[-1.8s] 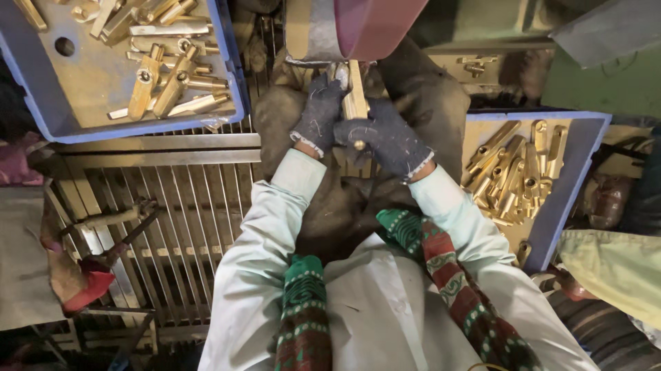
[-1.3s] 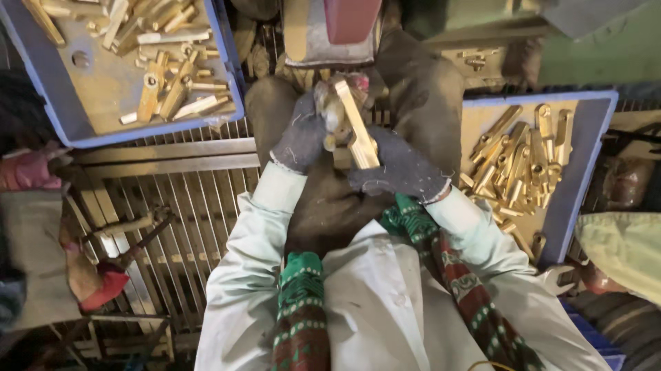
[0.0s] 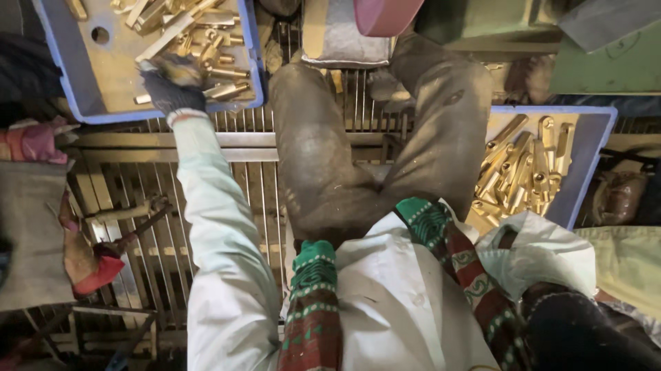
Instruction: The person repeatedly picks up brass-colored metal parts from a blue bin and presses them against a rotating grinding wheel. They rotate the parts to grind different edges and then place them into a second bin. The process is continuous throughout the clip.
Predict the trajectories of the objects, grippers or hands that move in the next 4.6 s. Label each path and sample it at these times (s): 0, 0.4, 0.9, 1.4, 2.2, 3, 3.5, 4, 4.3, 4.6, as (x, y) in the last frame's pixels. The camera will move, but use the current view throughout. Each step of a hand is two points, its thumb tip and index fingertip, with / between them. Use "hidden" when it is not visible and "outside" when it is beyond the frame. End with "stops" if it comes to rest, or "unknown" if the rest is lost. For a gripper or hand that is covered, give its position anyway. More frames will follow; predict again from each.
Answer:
brass handle part: hidden hidden (455, 191) (488, 190) (388, 124) (364, 49) (366, 84) (342, 48) (339, 47) (336, 46)
worn reddish-brown rag pad: (180, 70) (305, 112) (336, 133) (348, 132) (339, 118) (314, 54) (311, 76) (292, 19) (300, 15) (300, 17)
left hand: (148, 56)/(152, 50) (282, 95)/(296, 81) (328, 113)/(335, 107) (338, 108)/(355, 105) (352, 140)/(347, 102) (335, 55)/(333, 58) (329, 91)/(319, 64) (314, 30)/(306, 14) (318, 14)/(310, 14) (315, 15)/(297, 10)
right hand: (460, 183)/(475, 160) (502, 184)/(517, 165) (443, 206)/(464, 194) (482, 201)/(474, 191) (416, 139)/(431, 106) (400, 52)/(410, 33) (387, 104)/(399, 73) (352, 89)/(354, 78) (347, 77)/(345, 77) (350, 73)/(350, 78)

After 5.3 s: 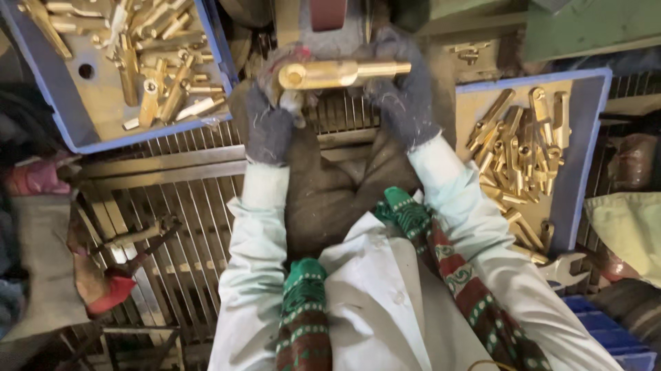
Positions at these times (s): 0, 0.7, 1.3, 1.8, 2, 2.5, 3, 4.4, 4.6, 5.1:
brass handle part: (343, 72) (335, 35) (336, 36) (363, 86) (374, 64) (368, 36) (365, 39) (341, 32) (335, 19) (359, 115)
worn reddish-brown rag pad: (283, 68) (285, 46) (285, 49) (297, 84) (312, 69) (316, 41) (313, 46) (297, 42) (285, 35) (301, 89)
left hand: (299, 84)/(294, 58) (304, 44)/(299, 41) (307, 51)/(303, 43) (320, 99)/(316, 70) (329, 78)/(328, 47) (333, 42)/(334, 39) (328, 44)/(331, 44) (310, 36)/(314, 38) (301, 34)/(302, 27) (314, 119)/(306, 81)
right hand: (370, 80)/(382, 51) (365, 26)/(384, 4) (366, 27)/outside (383, 107)/(404, 62) (396, 73)/(410, 44) (394, 34)/(410, 13) (391, 42)/(408, 14) (361, 19)/outside (357, 13)/outside (371, 143)/(408, 97)

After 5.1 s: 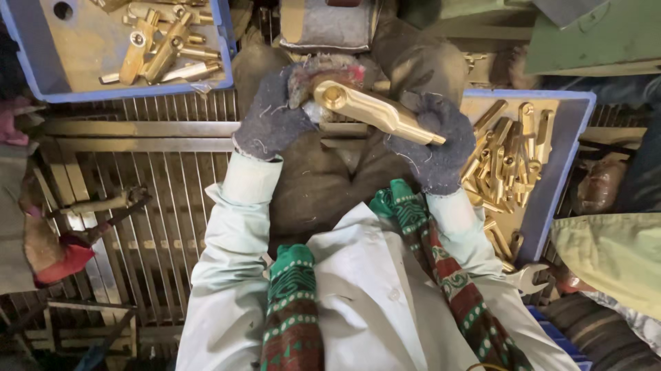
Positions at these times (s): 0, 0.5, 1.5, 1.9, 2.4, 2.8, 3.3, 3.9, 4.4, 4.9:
brass handle part: (377, 111) (357, 56) (356, 79) (363, 127) (355, 59) (358, 55) (282, 103) (194, 49) (118, 3) (118, 3)
brass handle part: (489, 115) (489, 115) (489, 115) (489, 115) (489, 115) (489, 115) (489, 115) (493, 125) (520, 117) (368, 101)
worn reddish-brown rag pad: (322, 76) (337, 34) (328, 52) (353, 96) (340, 35) (342, 45) (251, 68) (207, 43) (268, 69) (319, 83)
left hand: (333, 110)/(327, 69) (351, 34)/(356, 22) (344, 67)/(345, 50) (359, 125)/(376, 90) (346, 29)/(362, 26) (353, 46)/(359, 47) (261, 77)/(253, 55) (178, 34)/(195, 20) (250, 44)/(269, 39) (332, 99)/(323, 68)
right hand: (384, 141)/(426, 99) (345, 100)/(354, 52) (349, 117)/(355, 78) (353, 176)/(343, 149) (333, 100)/(342, 71) (348, 65)/(344, 59) (350, 143)/(364, 115) (489, 121)/(505, 127) (545, 112)/(512, 105) (397, 132)/(413, 83)

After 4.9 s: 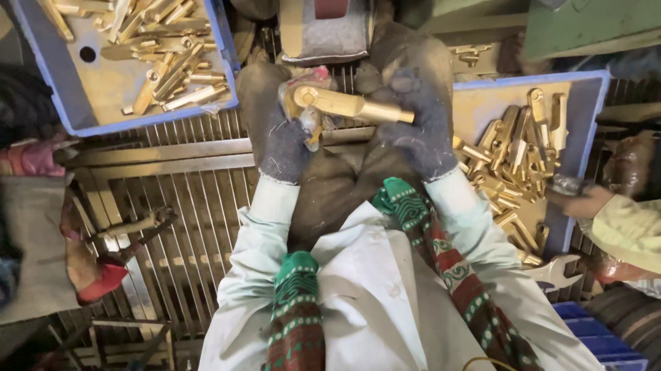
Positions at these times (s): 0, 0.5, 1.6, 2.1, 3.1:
brass handle part: (351, 105) (345, 25) (315, 39) (320, 17) (342, 41)
worn reddish-brown rag pad: (306, 93) (302, 51) (267, 20) (280, 3) (279, 42)
left hand: (319, 106)/(309, 79) (310, 46)/(309, 38) (292, 47)/(279, 11) (299, 4)/(292, 2) (295, 61)/(287, 37)
right hand: (379, 131)/(391, 84) (377, 29)/(380, 15) (333, 85)/(347, 50) (330, 59)/(327, 56) (369, 70)/(372, 32)

